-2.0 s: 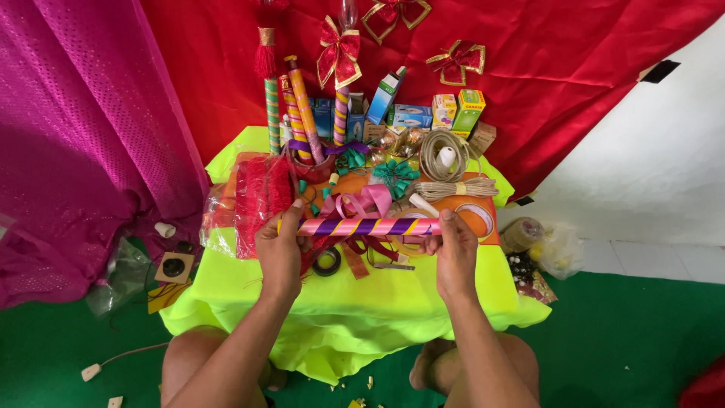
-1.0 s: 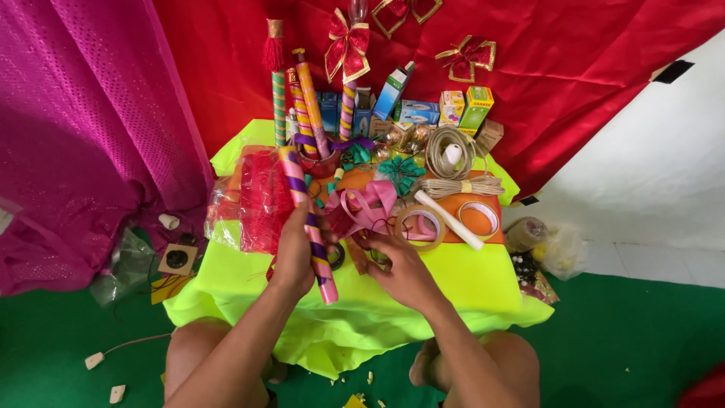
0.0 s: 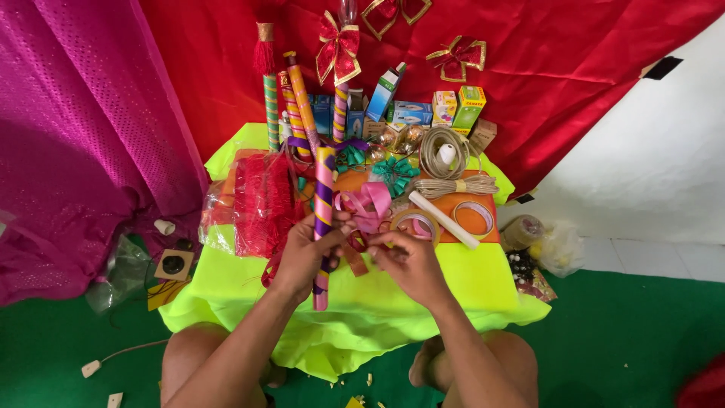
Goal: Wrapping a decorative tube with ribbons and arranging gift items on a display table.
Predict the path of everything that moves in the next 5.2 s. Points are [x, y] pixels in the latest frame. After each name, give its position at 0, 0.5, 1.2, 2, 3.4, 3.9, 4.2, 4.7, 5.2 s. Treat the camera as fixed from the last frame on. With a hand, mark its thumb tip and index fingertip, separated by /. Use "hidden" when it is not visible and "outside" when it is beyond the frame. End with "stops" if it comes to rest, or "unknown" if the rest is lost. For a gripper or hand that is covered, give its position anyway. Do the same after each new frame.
pink tube with purple and yellow spiral ribbon: [323, 227] [297, 217] [331, 233] [295, 216] [337, 243] [349, 255] [345, 250] [312, 227] [325, 229]
thin dark red string: [362, 240] [366, 212] [366, 238] [393, 207] [395, 232] [435, 248] [410, 255] [403, 242] [405, 245]
left hand: [350, 233]/[347, 221] [326, 212]/[323, 200] [356, 255]/[359, 237] [321, 222]/[323, 200] [349, 222]/[368, 232] [357, 232]/[374, 244] [361, 236]/[374, 240] [337, 222]/[334, 213] [353, 236]/[347, 218]
right hand: [373, 253]/[367, 244] [395, 250]/[399, 239] [372, 257]/[364, 244] [430, 224]/[462, 197] [414, 226]/[419, 219] [371, 257]/[366, 240] [376, 255]/[370, 242] [422, 223]/[419, 214] [380, 239]/[382, 218]

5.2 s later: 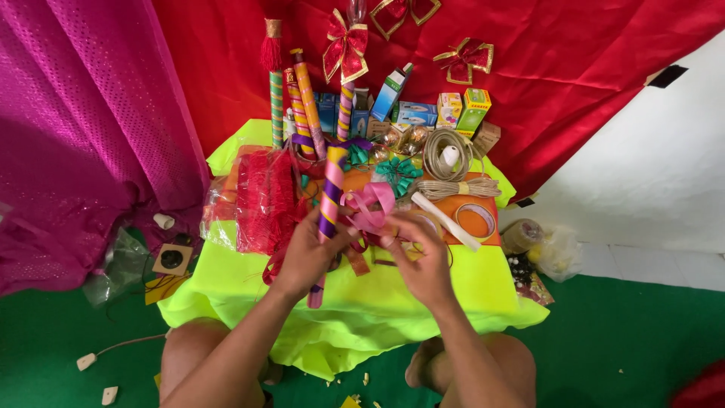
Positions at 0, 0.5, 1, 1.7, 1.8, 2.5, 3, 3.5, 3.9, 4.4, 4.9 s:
pink tube with purple and yellow spiral ribbon: [327, 227] [331, 229] [372, 248] [356, 212] [356, 204] [314, 210] [316, 192] [339, 192] stops
thin dark red string: [408, 244] [422, 250] [420, 262] [418, 260] [419, 260] [414, 256] [406, 250] [423, 249] stops
left hand: [356, 234]/[350, 217] [353, 226]/[354, 216] [379, 260]/[383, 251] [382, 257]/[384, 246] [391, 260]/[394, 253] [361, 230]/[359, 216] [368, 231]/[355, 208] [376, 241]/[365, 214] [381, 263]/[371, 211] [378, 272]/[371, 215] [387, 284]/[372, 209]
right hand: [383, 238]/[385, 217] [381, 240]/[378, 235] [428, 221]/[427, 212] [433, 216]/[434, 212] [437, 215]/[437, 212] [391, 236]/[391, 234] [391, 238]/[387, 232] [376, 262]/[376, 256] [381, 263]/[385, 257] stops

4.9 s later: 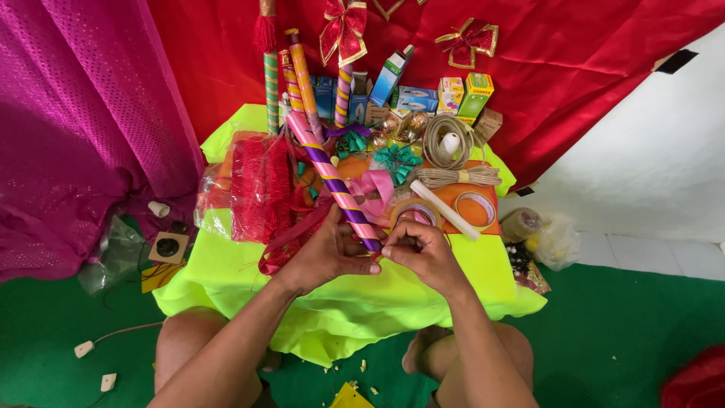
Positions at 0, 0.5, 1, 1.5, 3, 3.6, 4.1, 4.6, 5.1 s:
pink tube with purple and yellow spiral ribbon: [334, 181] [332, 184] [329, 180] [322, 178] [271, 182] [297, 181] [305, 182] stops
thin dark red string: [419, 240] [418, 238] [416, 237] [414, 236] [432, 246] [404, 238] [403, 258] [405, 260] [396, 264]
left hand: [383, 275]/[369, 199] [381, 258]/[364, 205] [375, 248]/[360, 198] [376, 247]/[358, 188] [363, 228]/[335, 188] [374, 242]/[350, 197] [371, 248]/[355, 200] [372, 248]/[356, 201] [374, 257]/[359, 207]
right hand: [380, 254]/[385, 249] [380, 257]/[383, 251] [379, 250]/[382, 245] [378, 245]/[380, 240] [353, 255]/[350, 256] [384, 231]/[382, 229] [385, 232]/[377, 231] [389, 227]/[385, 228] [392, 236]/[391, 238]

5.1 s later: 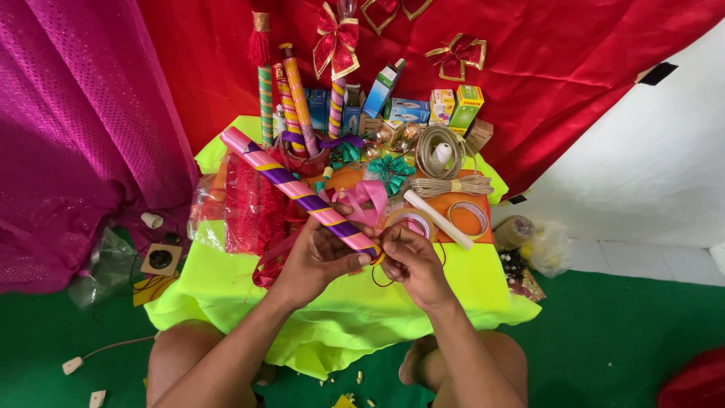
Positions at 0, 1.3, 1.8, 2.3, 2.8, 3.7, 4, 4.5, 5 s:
pink tube with purple and yellow spiral ribbon: [302, 195] [266, 195] [296, 191] [305, 196] [264, 188] [281, 194] [286, 204] [297, 206] [292, 195]
thin dark red string: [391, 272] [424, 255] [403, 245] [398, 245] [424, 254] [423, 252] [424, 252] [426, 250] [401, 243]
left hand: [369, 266]/[353, 216] [353, 234]/[325, 204] [366, 251]/[344, 215] [371, 264]/[353, 221] [349, 226]/[321, 200] [361, 231]/[333, 206] [351, 228]/[328, 213] [362, 234]/[342, 221] [368, 243]/[343, 215]
right hand: [387, 245]/[385, 247] [346, 265]/[344, 264] [382, 241]/[380, 244] [379, 239]/[380, 244] [346, 261]/[344, 261] [359, 263]/[355, 262] [339, 276]/[335, 278] [341, 276]/[332, 278] [378, 245]/[374, 246]

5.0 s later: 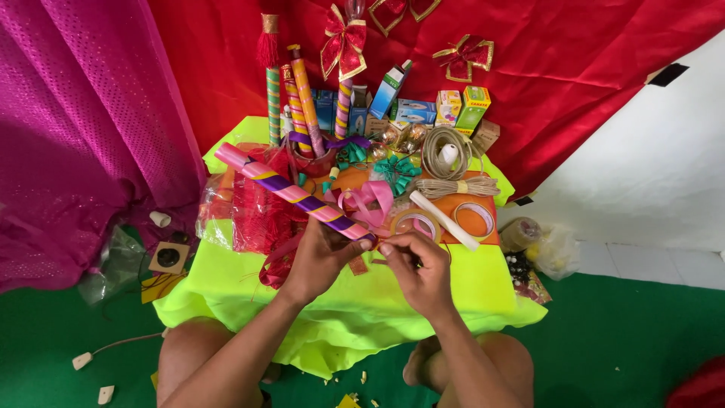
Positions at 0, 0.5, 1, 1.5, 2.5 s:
pink tube with purple and yellow spiral ribbon: [297, 196] [290, 195] [292, 196] [303, 198] [274, 198]
thin dark red string: [406, 245] [397, 240] [396, 243] [400, 243] [427, 260]
left hand: [372, 245]/[347, 216] [369, 242]/[345, 215] [366, 236]/[341, 212] [375, 261]/[358, 220] [358, 234]/[338, 215]
right hand: [382, 247]/[379, 248] [394, 239]/[391, 243] [385, 246]/[383, 248] [389, 238]/[386, 241] [349, 269]/[346, 268]

